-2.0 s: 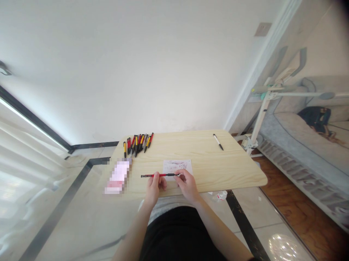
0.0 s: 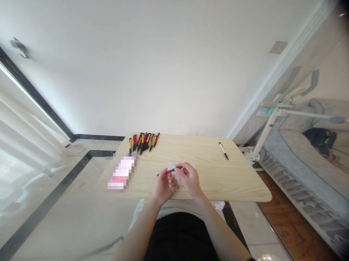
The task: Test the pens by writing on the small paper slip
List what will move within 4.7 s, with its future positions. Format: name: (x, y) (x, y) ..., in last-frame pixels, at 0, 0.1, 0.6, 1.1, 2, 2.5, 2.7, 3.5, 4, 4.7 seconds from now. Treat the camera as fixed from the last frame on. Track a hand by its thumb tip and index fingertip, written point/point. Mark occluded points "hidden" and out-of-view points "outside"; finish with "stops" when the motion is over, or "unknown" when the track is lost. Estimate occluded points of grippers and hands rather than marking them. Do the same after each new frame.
black pen grip section: (174, 170) (174, 170) (176, 170) (176, 171) (178, 173) (178, 173) (179, 173) (183, 172) (195, 167) (190, 169)
right hand: (177, 169)/(175, 168) (177, 169)/(176, 167) (180, 170)/(176, 168) (180, 173)/(177, 170) (181, 172)/(179, 170) (180, 176)/(177, 172) (180, 176)/(177, 172) (186, 173)/(184, 169) (198, 170)/(198, 168) (193, 173)/(192, 171)

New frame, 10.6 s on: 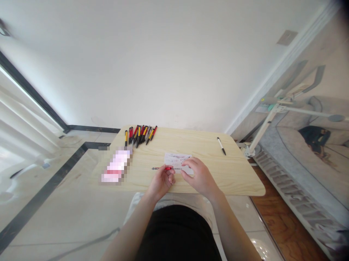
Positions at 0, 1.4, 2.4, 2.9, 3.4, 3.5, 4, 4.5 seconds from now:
right hand: (184, 171)/(182, 167) (186, 170)/(184, 171) (187, 171)/(184, 171) (187, 171)/(185, 172) (188, 171)/(185, 172) (187, 171)/(185, 172) (188, 172)/(186, 172) (193, 173)/(191, 173)

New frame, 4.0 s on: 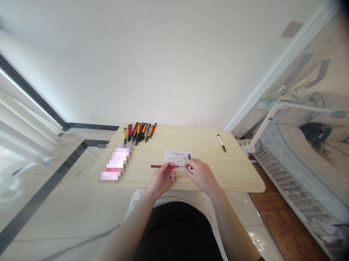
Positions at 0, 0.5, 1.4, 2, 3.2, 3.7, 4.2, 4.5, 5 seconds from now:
red retractable pen: (167, 166) (166, 166) (164, 165) (163, 166) (164, 166) (164, 166) (165, 165) (161, 162) (160, 161)
left hand: (169, 163)/(173, 165) (168, 163)/(172, 165) (163, 162)/(169, 167) (162, 161)/(167, 171) (163, 161)/(168, 170) (164, 162)/(167, 170) (164, 161)/(167, 169) (161, 158)/(164, 163) (161, 158)/(165, 163)
right hand: (188, 169)/(186, 169) (193, 170)/(191, 170) (196, 163)/(196, 163) (191, 160)/(191, 161) (187, 159)/(189, 161) (191, 157)/(191, 160) (196, 156)/(195, 163) (197, 156)/(195, 162) (203, 158)/(198, 155)

